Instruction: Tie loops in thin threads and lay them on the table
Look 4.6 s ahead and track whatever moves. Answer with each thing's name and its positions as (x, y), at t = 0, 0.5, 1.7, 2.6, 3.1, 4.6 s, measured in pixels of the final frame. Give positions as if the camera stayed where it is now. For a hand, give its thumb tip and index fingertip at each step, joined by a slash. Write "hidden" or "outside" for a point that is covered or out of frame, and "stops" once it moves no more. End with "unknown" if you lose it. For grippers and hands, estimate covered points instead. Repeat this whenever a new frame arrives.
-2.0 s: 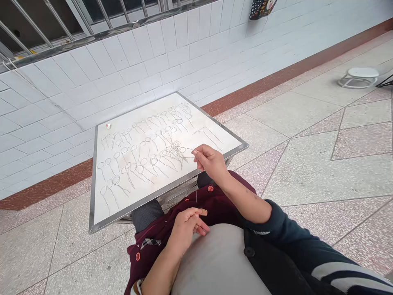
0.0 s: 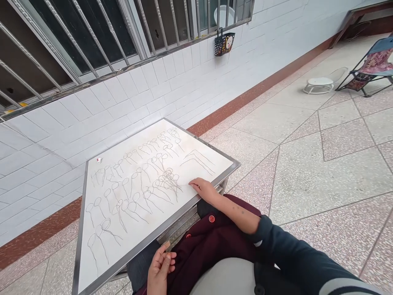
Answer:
thin thread: hidden hidden (174, 188) (180, 183) (179, 184) (154, 237)
left hand: (170, 254)/(168, 245) (168, 259)/(167, 250) (164, 261)/(165, 252) (163, 262)/(164, 253) (164, 262)/(164, 252) (130, 241)/(128, 230)
right hand: (193, 184)/(189, 185) (187, 185)/(186, 185) (175, 192)/(177, 194) (182, 183)/(182, 182) (181, 184)/(181, 185) (162, 236)/(156, 238)

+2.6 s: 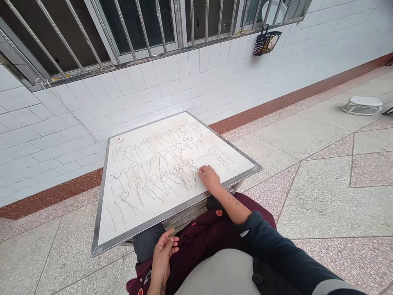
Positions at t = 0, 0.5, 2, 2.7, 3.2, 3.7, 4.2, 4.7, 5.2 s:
thin thread: (196, 173) (195, 173) (173, 212) (183, 213) (185, 220) (194, 239) (193, 234) (186, 226) (184, 227)
left hand: (174, 237)/(173, 230) (174, 237)/(173, 230) (157, 207)/(154, 199) (173, 217)/(173, 212) (173, 219)/(174, 214) (182, 221)/(179, 208) (181, 219)/(174, 204) (182, 222)/(180, 208) (181, 234)/(180, 213)
right hand: (199, 173)/(199, 172) (197, 174)/(197, 175) (181, 213)/(175, 212) (181, 209)/(178, 208) (183, 213)/(180, 211) (184, 209)/(180, 212) (183, 206)/(184, 214) (184, 223)/(185, 224) (185, 223)/(188, 225)

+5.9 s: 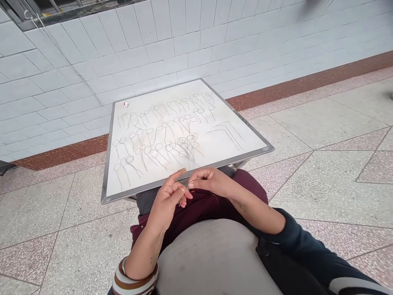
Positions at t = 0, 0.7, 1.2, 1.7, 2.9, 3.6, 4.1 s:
left hand: (186, 185)/(185, 170) (183, 201)/(180, 180) (191, 190)/(186, 171) (189, 197)/(183, 174) stops
right hand: (189, 186)/(191, 189) (194, 183)/(196, 186) (191, 189)/(193, 192) (191, 192)/(194, 193) (192, 193)/(192, 198) (192, 191)/(190, 196) (192, 191)/(188, 197)

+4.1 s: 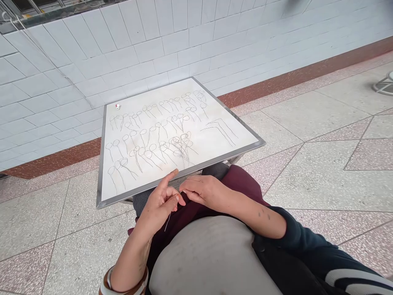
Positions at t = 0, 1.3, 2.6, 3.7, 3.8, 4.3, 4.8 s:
thin thread: (178, 194) (177, 187) (172, 184) (172, 184) (171, 185) (165, 178) (161, 183)
left hand: (180, 195)/(177, 172) (176, 184)/(171, 165) (167, 178)/(159, 160) (161, 178)/(154, 162) (160, 177)/(153, 162) (135, 176)/(125, 161) (132, 173)/(138, 162)
right hand: (186, 191)/(182, 197) (185, 188)/(180, 190) (181, 190)/(178, 189) (184, 189)/(181, 192) (183, 190)/(180, 192) (199, 177)/(195, 178) (181, 181)/(176, 182)

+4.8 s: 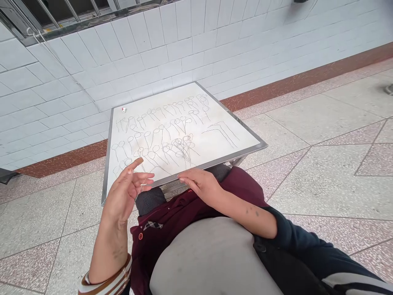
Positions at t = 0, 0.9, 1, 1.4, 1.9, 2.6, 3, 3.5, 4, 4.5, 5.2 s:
thin thread: (163, 180) (171, 181) (171, 180) (169, 176) (169, 177) (169, 176) (167, 177) (167, 177) (169, 176) (169, 176) (164, 185)
left hand: (136, 170)/(142, 161) (166, 174)/(170, 168) (165, 174)/(170, 169) (174, 177)/(170, 169) (173, 177)/(170, 170) (171, 176)/(167, 171) (169, 177)/(164, 170) (169, 177)/(165, 170) (171, 177)/(172, 174) (170, 176)/(170, 173) (155, 175)/(155, 174)
right hand: (182, 179)/(177, 180) (180, 188)/(175, 189) (179, 187)/(174, 188) (180, 186)/(176, 189) (179, 186)/(177, 193) (179, 182)/(177, 185) (178, 185)/(174, 187) (179, 187)/(172, 187) (179, 186)/(179, 193) (180, 188)/(176, 192) (185, 194)/(182, 199)

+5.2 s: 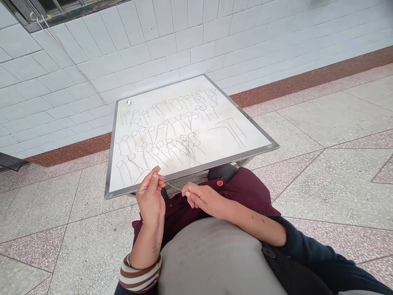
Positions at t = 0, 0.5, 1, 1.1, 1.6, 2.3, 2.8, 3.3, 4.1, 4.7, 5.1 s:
thin thread: (167, 183) (167, 175) (166, 174) (167, 175) (170, 175) (170, 176) (169, 176) (172, 176) (170, 180) (185, 171) (228, 151)
left hand: (158, 173)/(158, 171) (166, 173)/(166, 171) (166, 173)/(166, 170) (170, 174)/(169, 169) (174, 177)/(172, 172) (172, 176)/(172, 174) (171, 177)/(170, 175) (180, 181)/(173, 169) (163, 175)/(160, 170) (178, 164)/(174, 159) (190, 185)/(189, 180)
right hand: (188, 193)/(185, 199) (182, 187)/(177, 187) (184, 189)/(175, 189) (184, 189)/(176, 190) (186, 188)/(178, 189) (185, 188)/(180, 190) (185, 189)/(178, 190) (185, 188)/(184, 196) (190, 189)/(184, 190) (198, 176)/(196, 178) (231, 150)/(228, 152)

